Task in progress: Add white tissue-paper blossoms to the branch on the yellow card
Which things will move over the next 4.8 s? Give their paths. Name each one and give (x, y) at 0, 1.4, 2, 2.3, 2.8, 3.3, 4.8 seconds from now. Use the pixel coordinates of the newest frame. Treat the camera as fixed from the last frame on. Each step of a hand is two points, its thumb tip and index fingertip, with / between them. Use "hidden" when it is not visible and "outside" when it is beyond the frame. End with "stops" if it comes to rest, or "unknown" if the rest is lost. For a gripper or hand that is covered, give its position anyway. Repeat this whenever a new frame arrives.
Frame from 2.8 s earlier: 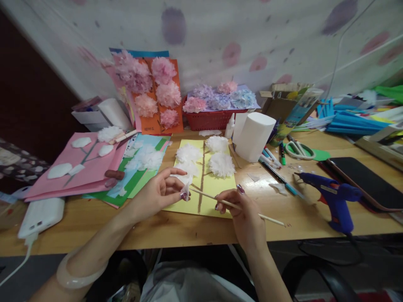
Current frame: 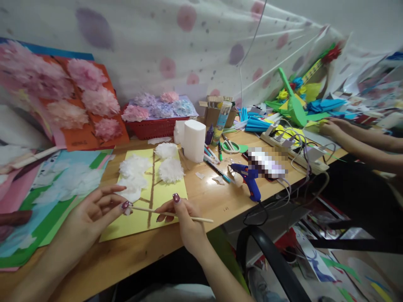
thin wooden stick: (171, 215) (167, 209) (172, 218) (172, 217) (170, 218) (170, 215) (153, 204)
small white tissue-paper piece: hidden (130, 214) (140, 218) (141, 218) (138, 219) (139, 212) hidden
right hand: (174, 194)/(154, 213) (159, 202)/(151, 208) (148, 219)/(142, 212) (147, 220)/(143, 217) (147, 222)/(143, 219) (147, 213)/(144, 213) (146, 190)/(138, 203)

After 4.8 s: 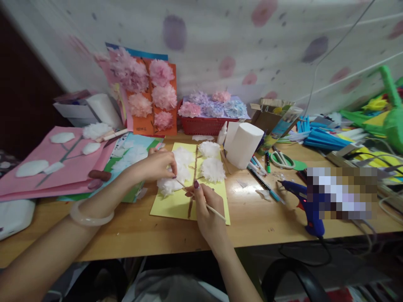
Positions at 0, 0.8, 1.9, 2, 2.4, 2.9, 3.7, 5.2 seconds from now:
thin wooden stick: (200, 199) (196, 196) (220, 208) (221, 208) (219, 208) (220, 211) (219, 210) (228, 208)
small white tissue-paper piece: hidden hidden hidden hidden hidden hidden (140, 149) (181, 166)
right hand: (197, 184)/(185, 192) (191, 180)/(183, 193) (224, 192)/(204, 200) (224, 192)/(205, 201) (222, 191)/(204, 201) (220, 192)/(203, 202) (225, 193)/(201, 199) (235, 193)/(214, 195)

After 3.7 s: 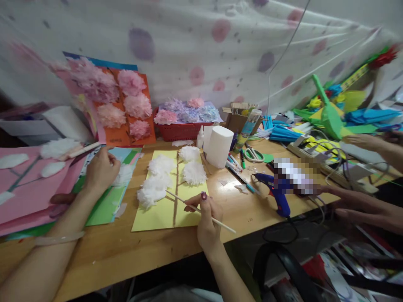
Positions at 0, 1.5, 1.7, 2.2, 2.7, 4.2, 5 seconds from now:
thin wooden stick: (200, 211) (209, 208) stops
small white tissue-paper piece: (115, 163) (161, 174) (165, 179) (168, 185) stops
left hand: (116, 159)/(114, 148) (160, 173)/(162, 168) (165, 174)/(166, 173) (173, 185)/(171, 180) (173, 184)/(171, 182) (170, 182)/(167, 168) (170, 182)/(167, 167)
right hand: (204, 193)/(183, 204) (213, 193)/(195, 198) (211, 192)/(193, 199) (210, 191)/(191, 199) (214, 191)/(194, 200) (219, 192)/(197, 201) (218, 191)/(198, 200)

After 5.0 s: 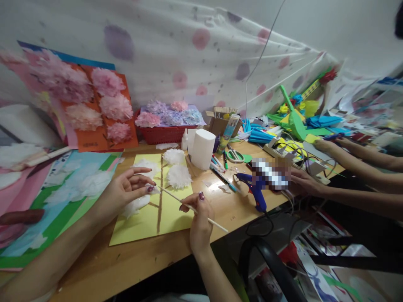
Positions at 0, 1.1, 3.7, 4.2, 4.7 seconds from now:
thin wooden stick: (191, 209) (191, 211) hidden hidden (333, 190)
left hand: (153, 187)/(149, 172) (154, 189)/(150, 173) (149, 186)/(146, 180) stops

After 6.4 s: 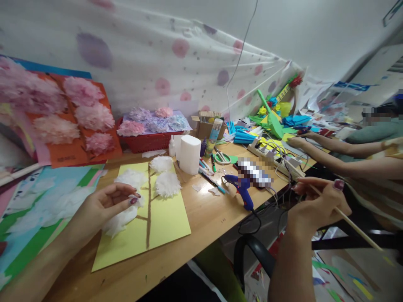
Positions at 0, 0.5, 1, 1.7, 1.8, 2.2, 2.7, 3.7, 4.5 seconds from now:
thin wooden stick: (340, 212) (209, 209) (184, 219) (194, 223) (196, 220) (193, 220) stops
small white tissue-paper piece: (135, 200) (143, 209) (150, 214) (147, 211) stops
left hand: (130, 201)/(133, 193) (144, 207)/(139, 200) (150, 210)/(148, 204) (149, 206)/(147, 198) (148, 205)/(147, 197) (149, 207)/(148, 199) (149, 208)/(149, 196) (153, 212)/(149, 196) (151, 209)/(147, 195)
right hand: (338, 185)/(302, 182) (199, 199)/(191, 205) (185, 204)/(165, 209) (189, 201)/(174, 225) (191, 200)/(178, 224) (188, 200)/(177, 226) (187, 200)/(176, 227) (188, 198)/(176, 224) (186, 199)/(174, 223)

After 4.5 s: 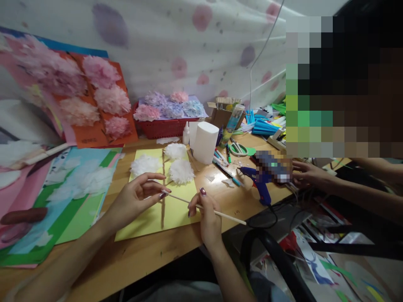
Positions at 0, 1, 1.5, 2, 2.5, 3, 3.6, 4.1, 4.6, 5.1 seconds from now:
thin wooden stick: (207, 209) (184, 203) (176, 201) (170, 198) (171, 196) (203, 204) (205, 209) (202, 211) (204, 213) (203, 217)
small white tissue-paper piece: (164, 194) (143, 190) (144, 191) (143, 190) hidden hidden hidden hidden hidden hidden
left hand: (168, 194)/(163, 180) (144, 189)/(143, 173) (145, 188)/(147, 171) (146, 186)/(150, 170) (117, 173)/(121, 159) (83, 165)/(90, 165) (101, 171)/(105, 162) (99, 177)/(109, 168) (102, 173)/(106, 168) (102, 174)/(107, 169)
right hand: (202, 188)/(189, 210) (173, 191)/(179, 181) (163, 191)/(167, 180) (159, 189)/(162, 180) (161, 187)/(160, 179) (187, 185)/(187, 183) (192, 193)/(191, 192) (192, 195)/(189, 196) (195, 199)/(191, 199) (193, 200)/(188, 200)

